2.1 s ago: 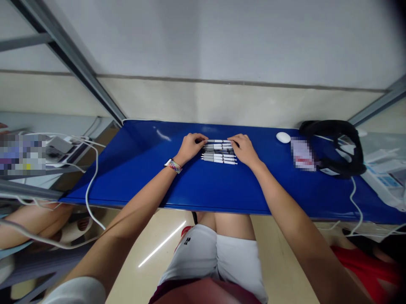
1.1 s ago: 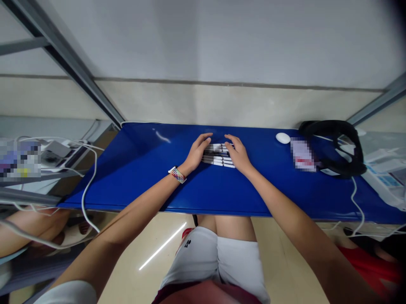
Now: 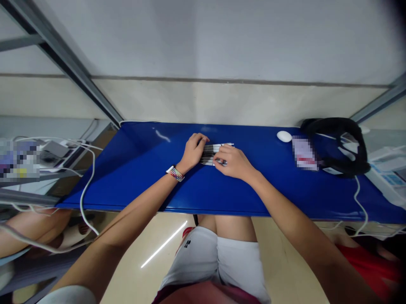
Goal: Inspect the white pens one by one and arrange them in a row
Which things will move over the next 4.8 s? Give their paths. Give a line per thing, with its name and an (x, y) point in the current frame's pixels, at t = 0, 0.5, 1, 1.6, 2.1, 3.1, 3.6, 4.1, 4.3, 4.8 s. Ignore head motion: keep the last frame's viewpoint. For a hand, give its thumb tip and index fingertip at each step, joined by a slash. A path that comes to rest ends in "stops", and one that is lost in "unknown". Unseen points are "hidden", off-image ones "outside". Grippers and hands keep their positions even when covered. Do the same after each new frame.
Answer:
white pen: (217, 164) (217, 168) (221, 146) (221, 140) (219, 138) (218, 136) (221, 134) stops
left hand: (205, 138)/(209, 143) (206, 138)/(209, 143) (215, 143)/(215, 144) (210, 139)/(210, 139) (210, 140)/(212, 139) (210, 138)/(209, 138) (203, 135)/(204, 133) (202, 131)/(202, 140) (203, 130)/(202, 140) (203, 130)/(202, 137)
right hand: (216, 160)/(215, 164) (214, 170)/(214, 169) (223, 145)/(221, 147) (234, 136)/(232, 140) (231, 136)/(233, 137) (234, 135)/(235, 135) (240, 132)/(242, 134) (245, 127)/(248, 134) (245, 127)/(248, 134) (244, 132)/(246, 133)

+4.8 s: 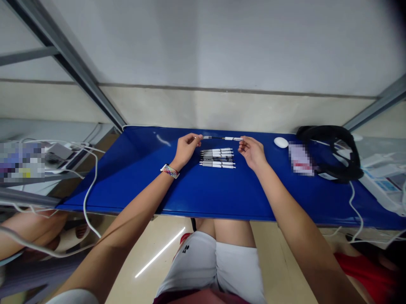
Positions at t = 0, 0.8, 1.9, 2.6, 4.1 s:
left hand: (203, 135)/(202, 142) (209, 142)/(206, 147) (210, 146)/(209, 133) (209, 144)/(209, 141) (211, 144)/(210, 140)
right hand: (242, 137)/(244, 139) (232, 142)/(232, 142) (230, 142)/(230, 142) (233, 140)/(232, 141) (242, 134)/(236, 135)

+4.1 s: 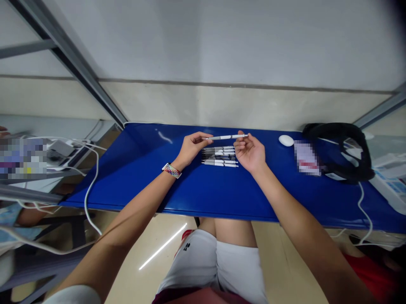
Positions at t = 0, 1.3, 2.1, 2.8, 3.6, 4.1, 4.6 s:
white pen: (225, 137) (224, 138) (224, 138) (220, 139) (217, 146) (218, 147) (218, 149)
left hand: (213, 142)/(212, 137) (213, 141)/(212, 138) (214, 142)/(213, 138) (209, 139)/(210, 136) (206, 146)/(210, 147) (206, 146)/(210, 147) (207, 140)/(212, 140)
right hand: (245, 132)/(239, 133) (245, 130)/(243, 133) (246, 129)/(242, 135) (236, 137)/(235, 136) (231, 147)/(227, 143) (229, 148)/(226, 144) (232, 143)/(227, 138)

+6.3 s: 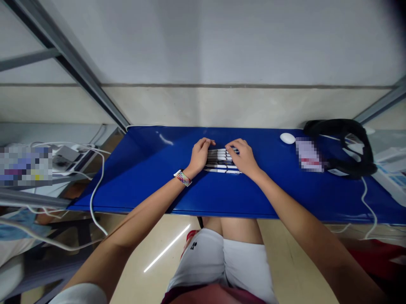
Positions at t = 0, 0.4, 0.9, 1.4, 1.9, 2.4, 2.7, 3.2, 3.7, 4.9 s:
white pen: (222, 171) (219, 171) (220, 167) (229, 149) (224, 142) (225, 143) (223, 144) (225, 142) (226, 140) (229, 137)
left hand: (210, 139)/(215, 146) (204, 137)/(210, 143) (208, 136)/(214, 141) (220, 147)/(222, 147) (214, 141)/(215, 141) (214, 141)/(212, 147) (209, 135)/(209, 149) (215, 142)/(213, 143) (213, 140)/(212, 142) (206, 135)/(206, 137)
right hand: (228, 147)/(225, 150) (218, 173)/(220, 173) (220, 169)/(221, 170) (227, 150)/(230, 152) (236, 140)/(235, 140) (235, 141)/(234, 139) (233, 142)/(232, 141) (236, 140)/(235, 138) (238, 139)/(237, 137) (245, 135)/(245, 135)

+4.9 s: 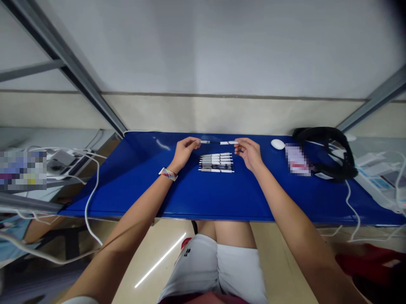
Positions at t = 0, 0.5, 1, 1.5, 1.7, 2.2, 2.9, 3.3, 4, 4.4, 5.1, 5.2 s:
left hand: (200, 141)/(201, 143) (198, 139)/(199, 146) (198, 139)/(199, 144) (207, 145)/(206, 152) (206, 143)/(204, 154) (206, 146)/(208, 141) (208, 149)/(206, 138) (207, 148)/(205, 135) (208, 149)/(207, 147) stops
right hand: (237, 141)/(237, 141) (239, 140)/(239, 140) (239, 141)/(239, 140) (230, 145)/(230, 144) (230, 146)/(229, 144) (229, 145)/(230, 144) (229, 145)/(229, 144) (228, 145)/(228, 144) (232, 142)/(230, 141) (237, 139)/(226, 139) (237, 139)/(229, 138) (236, 140)/(230, 139)

